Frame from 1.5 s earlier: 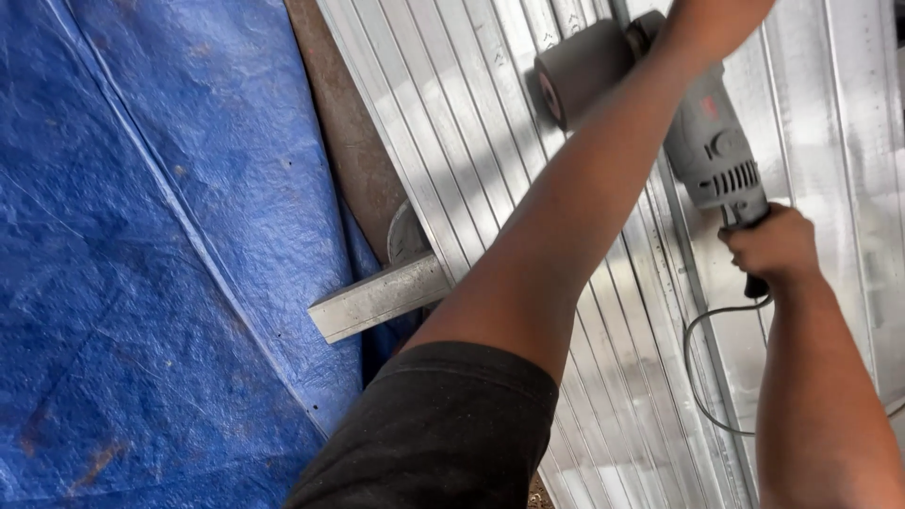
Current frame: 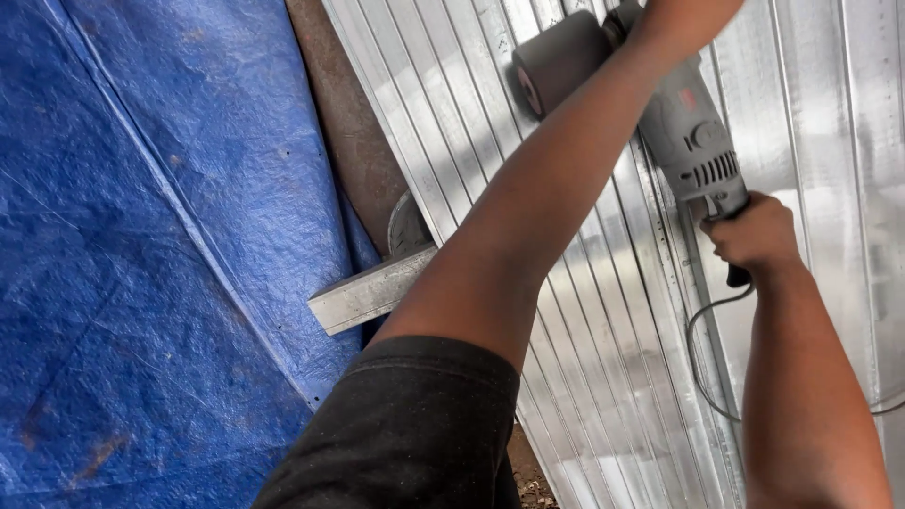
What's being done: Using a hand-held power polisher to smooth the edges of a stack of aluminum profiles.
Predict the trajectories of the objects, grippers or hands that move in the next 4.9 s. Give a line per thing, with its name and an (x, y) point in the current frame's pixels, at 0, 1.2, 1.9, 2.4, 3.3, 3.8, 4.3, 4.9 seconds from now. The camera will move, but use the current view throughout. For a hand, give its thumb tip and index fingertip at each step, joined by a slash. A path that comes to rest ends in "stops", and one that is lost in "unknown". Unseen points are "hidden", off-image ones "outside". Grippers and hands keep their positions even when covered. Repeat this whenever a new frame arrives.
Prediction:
gray corded drum polisher: (670, 107) (713, 205) (708, 103) (721, 211) (701, 81) (684, 124) (711, 226) (660, 91)
right hand: (711, 225)/(720, 227) (735, 312)/(747, 309) (736, 226)/(739, 226) (741, 312)/(748, 313) (721, 220)/(729, 227) (713, 243)/(718, 236) (729, 319)/(731, 317) (690, 216)/(700, 208)

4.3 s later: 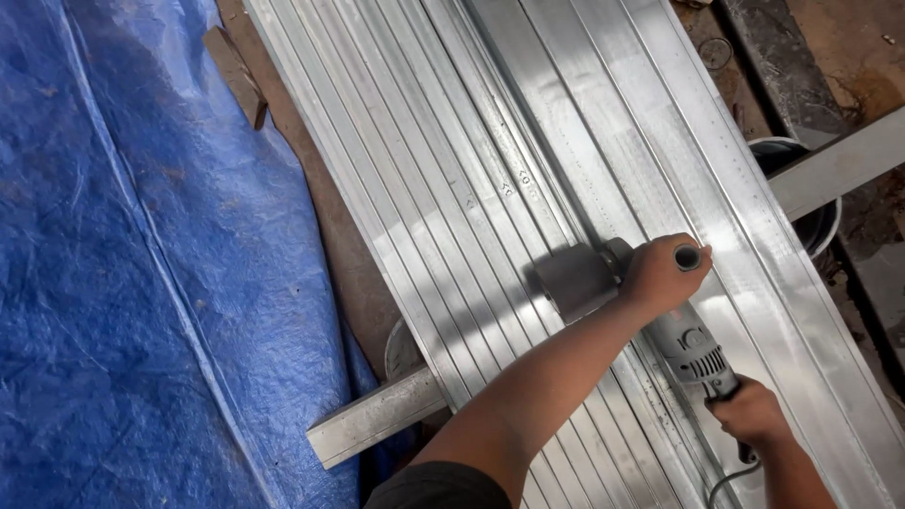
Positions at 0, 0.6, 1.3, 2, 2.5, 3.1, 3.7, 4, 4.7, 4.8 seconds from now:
gray corded drum polisher: (667, 317) (601, 217) (635, 271) (558, 309) (539, 324) (509, 281) (422, 161) (421, 158) (402, 153) (414, 175)
left hand: (711, 248)/(700, 263) (636, 134)/(627, 146) (675, 192)/(665, 209) (582, 234)/(581, 248) (554, 253)/(553, 267) (530, 204)/(527, 217) (422, 68)/(408, 88) (410, 79)/(396, 100) (395, 75)/(384, 94) (405, 98)/(400, 116)
right hand: (711, 402)/(714, 401) (649, 310)/(658, 303) (673, 357)/(686, 356) (604, 394)/(618, 382) (591, 412)/(603, 396) (546, 383)/(560, 378) (470, 264)/(493, 267) (490, 270)/(505, 273) (456, 253)/(472, 252) (473, 274)/(490, 267)

